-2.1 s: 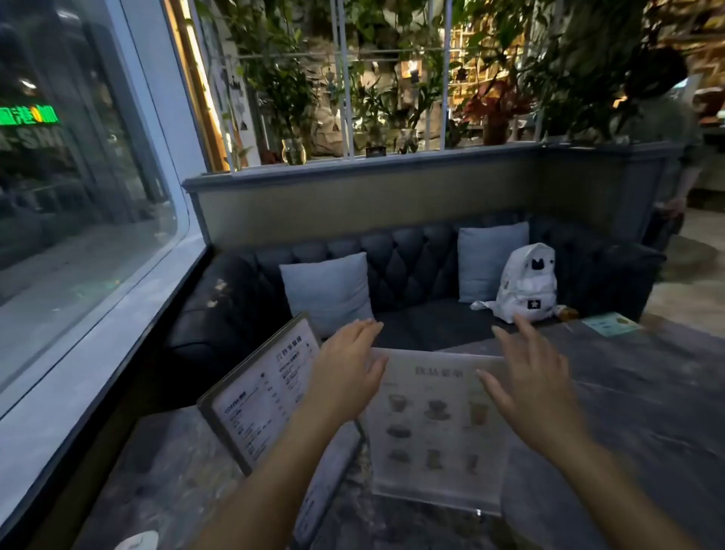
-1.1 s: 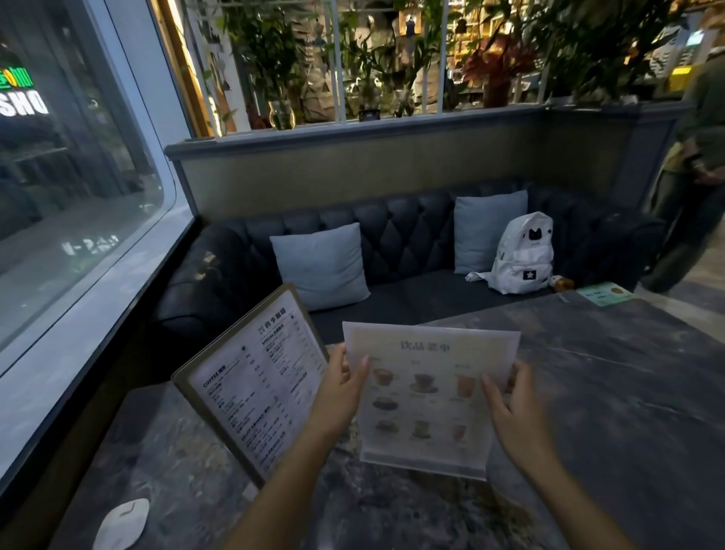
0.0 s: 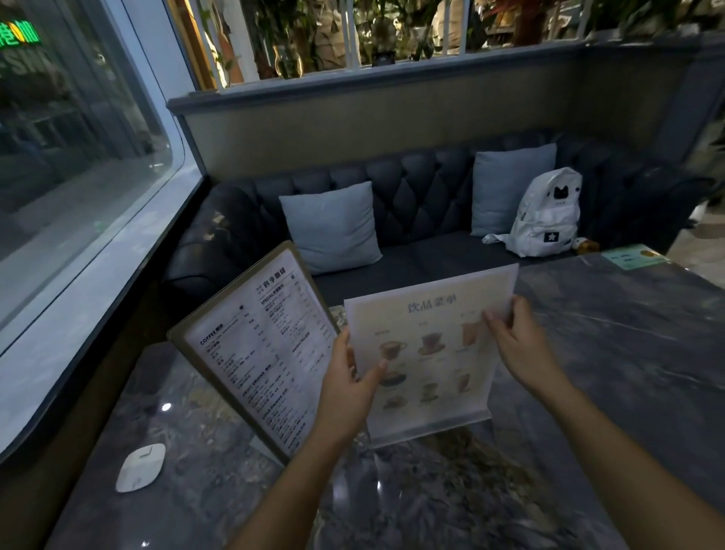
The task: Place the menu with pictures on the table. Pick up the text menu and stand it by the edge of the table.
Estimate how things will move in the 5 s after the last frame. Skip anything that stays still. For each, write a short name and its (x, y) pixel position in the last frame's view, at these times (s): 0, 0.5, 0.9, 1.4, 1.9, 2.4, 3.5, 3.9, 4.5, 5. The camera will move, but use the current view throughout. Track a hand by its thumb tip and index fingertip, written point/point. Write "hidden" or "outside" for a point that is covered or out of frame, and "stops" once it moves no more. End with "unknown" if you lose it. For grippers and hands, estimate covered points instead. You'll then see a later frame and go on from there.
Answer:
framed text menu stand: (270, 352) (270, 352) (270, 352) (252, 370) (256, 364) (254, 361) (261, 360) (262, 360) (273, 358) (277, 361)
left hand: (384, 359)/(366, 326) (369, 324)/(346, 287) (281, 319)/(263, 285) (186, 331)/(161, 302) (194, 340)/(185, 333) (175, 323)/(169, 315) (188, 330)/(183, 331) (197, 343)/(191, 333) (210, 376)/(219, 375) (209, 387)/(220, 394)
right hand: (484, 308)/(491, 302) (484, 257)/(499, 234) (364, 263)/(370, 247) (212, 308)/(203, 273) (227, 320)/(212, 286) (228, 314)/(215, 278) (281, 269)/(293, 278) (263, 295)/(295, 241) (304, 348)/(330, 334) (315, 361)/(333, 348)

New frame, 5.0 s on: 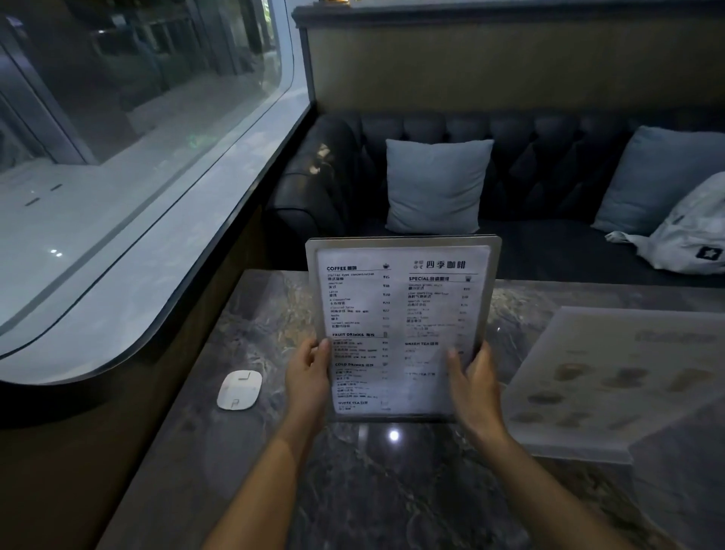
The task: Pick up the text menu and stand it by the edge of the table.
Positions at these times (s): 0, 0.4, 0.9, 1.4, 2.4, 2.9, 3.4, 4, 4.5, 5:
framed text menu stand: (399, 331) (367, 347) (371, 346) (323, 357) (171, 499) (184, 485) (183, 479) (186, 477) (141, 482) (97, 498)
left hand: (325, 339)/(338, 351) (283, 362)/(296, 370) (282, 382)/(287, 387) (207, 434)/(212, 437) outside outside outside outside outside outside
right hand: (447, 345)/(463, 333) (437, 364)/(429, 360) (436, 362)/(426, 368) (382, 371)/(373, 377) (179, 515)/(172, 533) (200, 526)/(206, 503) outside/(212, 509) outside/(234, 538) outside/(184, 540) outside/(160, 531)

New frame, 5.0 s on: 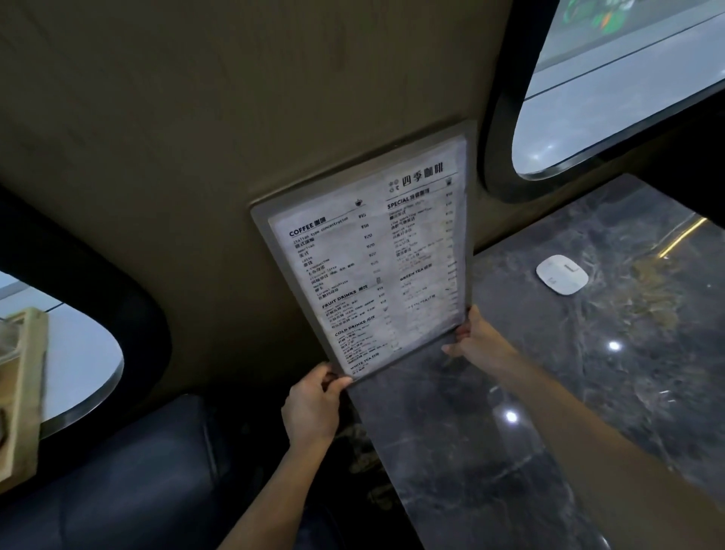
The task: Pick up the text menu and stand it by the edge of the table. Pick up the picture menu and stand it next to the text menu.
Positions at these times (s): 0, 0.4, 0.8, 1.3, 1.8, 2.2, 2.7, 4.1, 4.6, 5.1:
clear acrylic picture menu stand: outside outside outside outside outside outside outside (600, 209) (591, 180) (565, 167)
framed text menu stand: (379, 259) (372, 257) (363, 278) stops
left hand: (346, 372)/(340, 372) (347, 373)/(337, 378) (432, 383)/(420, 381) (674, 469)/(647, 432) outside outside outside (536, 246)/(519, 207) (548, 114)/(546, 67) (524, 100)/(525, 108)
right hand: (439, 349)/(452, 313) (448, 351)/(459, 307) (516, 389)/(531, 353) outside outside outside outside (627, 247)/(633, 258) (619, 224)/(616, 234) (594, 176)/(584, 193)

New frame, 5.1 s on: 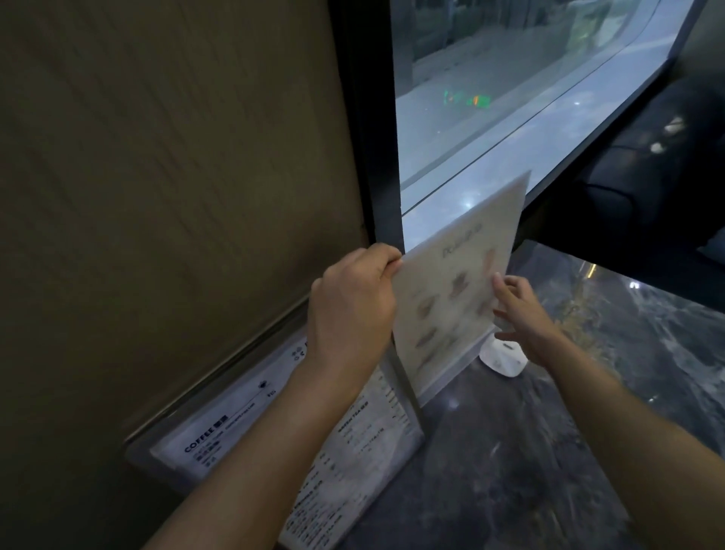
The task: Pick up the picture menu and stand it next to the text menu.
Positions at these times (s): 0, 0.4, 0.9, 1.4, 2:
clear acrylic picture menu stand: (455, 295) (447, 291) (446, 292) (440, 289) (449, 294)
left hand: (396, 255)/(401, 257) (382, 257)/(385, 263) (393, 267)/(391, 264) (377, 269)/(384, 259) (398, 279)/(400, 265)
right hand: (493, 271)/(492, 280) (481, 272)/(482, 280) (478, 285)/(487, 278) (470, 275)/(477, 274) (477, 280)/(483, 273)

